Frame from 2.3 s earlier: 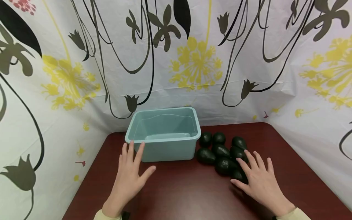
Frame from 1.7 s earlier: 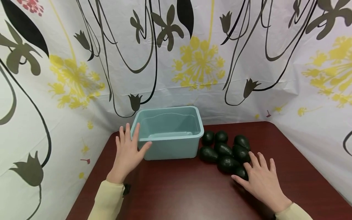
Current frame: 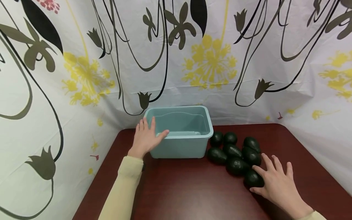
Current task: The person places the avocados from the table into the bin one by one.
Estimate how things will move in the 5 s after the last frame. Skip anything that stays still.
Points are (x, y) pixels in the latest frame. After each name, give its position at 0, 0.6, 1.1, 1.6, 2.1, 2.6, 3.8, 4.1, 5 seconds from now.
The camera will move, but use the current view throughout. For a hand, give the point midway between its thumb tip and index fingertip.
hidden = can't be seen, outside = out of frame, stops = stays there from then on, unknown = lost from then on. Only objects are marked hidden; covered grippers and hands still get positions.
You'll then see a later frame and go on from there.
dark green avocado: (254, 179) (256, 168) (255, 161) (251, 155) (244, 149) (237, 143) (216, 125) (210, 121) (199, 119)
right hand: (255, 179) (256, 168) (255, 162) (251, 157) (245, 150) (238, 144) (219, 127) (213, 123) (201, 121)

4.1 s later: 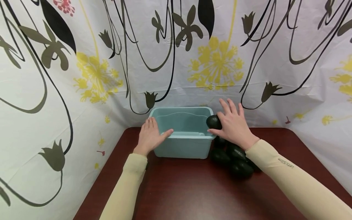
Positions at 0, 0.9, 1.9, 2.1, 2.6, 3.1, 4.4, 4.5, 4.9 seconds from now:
dark green avocado: (215, 122) (204, 120) (197, 126) (197, 127) (196, 134) hidden hidden hidden hidden
right hand: (217, 124) (206, 122) (199, 127) (199, 128) (200, 130) (199, 127) (205, 124) (206, 124) (211, 124)

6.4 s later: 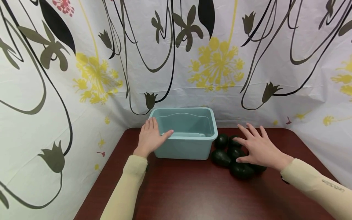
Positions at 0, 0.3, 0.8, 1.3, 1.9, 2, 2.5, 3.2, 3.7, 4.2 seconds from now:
right hand: (238, 150) (240, 159) (241, 167) (241, 170) (242, 170) (242, 170) (241, 170) (243, 170) (245, 171) (244, 166)

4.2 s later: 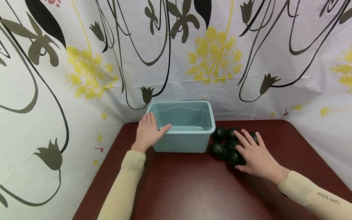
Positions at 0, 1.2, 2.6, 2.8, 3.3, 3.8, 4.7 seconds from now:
dark green avocado: (237, 158) (234, 132) (219, 120) (216, 119) (208, 118) (200, 118) (193, 121)
right hand: (241, 159) (237, 133) (221, 120) (218, 120) (210, 119) (202, 119) (195, 122)

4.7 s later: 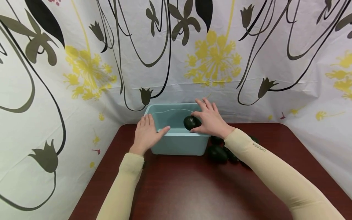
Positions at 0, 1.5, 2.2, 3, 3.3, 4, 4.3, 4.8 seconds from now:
dark green avocado: (193, 123) (186, 132) hidden hidden hidden hidden hidden hidden
right hand: (194, 124) (192, 126) (195, 123) (203, 121) (206, 120) (221, 122) (226, 128) (229, 135)

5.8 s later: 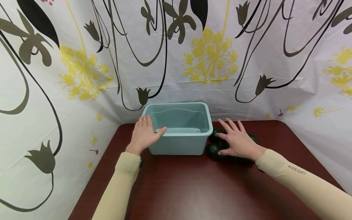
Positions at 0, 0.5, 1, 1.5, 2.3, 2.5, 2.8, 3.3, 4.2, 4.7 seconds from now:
dark green avocado: (216, 151) (216, 151) (215, 150) (215, 150) (217, 147) (218, 146) (221, 143) (223, 138) (225, 128) (223, 123)
right hand: (221, 144) (217, 148) (217, 150) (217, 151) (219, 148) (220, 146) (222, 144) (225, 139) (227, 129) (226, 123)

